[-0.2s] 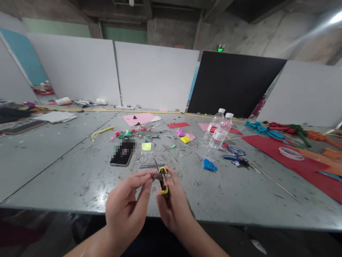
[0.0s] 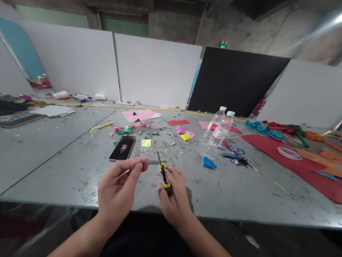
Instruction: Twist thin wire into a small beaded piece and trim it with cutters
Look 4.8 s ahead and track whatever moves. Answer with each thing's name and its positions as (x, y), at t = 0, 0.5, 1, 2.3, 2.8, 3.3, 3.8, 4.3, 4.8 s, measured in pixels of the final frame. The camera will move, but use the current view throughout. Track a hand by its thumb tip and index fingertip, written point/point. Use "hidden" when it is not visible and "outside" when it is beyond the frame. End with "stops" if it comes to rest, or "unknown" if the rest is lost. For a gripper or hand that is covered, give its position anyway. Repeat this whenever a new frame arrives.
yellow and black wire cutters: (165, 177) (157, 179) (185, 137) (186, 154) stops
thin silver wire: (136, 166) (120, 163) (148, 143) (157, 150) stops
left hand: (141, 170)/(143, 166) (134, 157)/(128, 163) (159, 139)/(150, 144) (162, 150)/(156, 151) (162, 151)/(158, 153) (161, 154)/(157, 155) (157, 154)/(156, 157) stops
right hand: (161, 186)/(156, 176) (156, 190)/(158, 177) (185, 145)/(188, 143) (157, 151)/(159, 157) (158, 152)/(163, 157) (157, 153)/(163, 159) stops

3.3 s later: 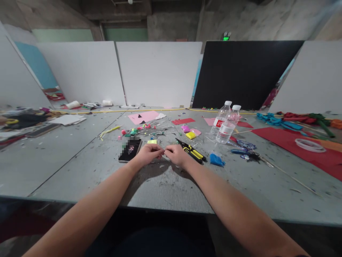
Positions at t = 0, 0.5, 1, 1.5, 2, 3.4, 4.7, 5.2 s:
thin silver wire: (164, 151) (163, 153) (163, 152) (163, 151) (162, 151) (161, 149) (163, 147) (160, 166)

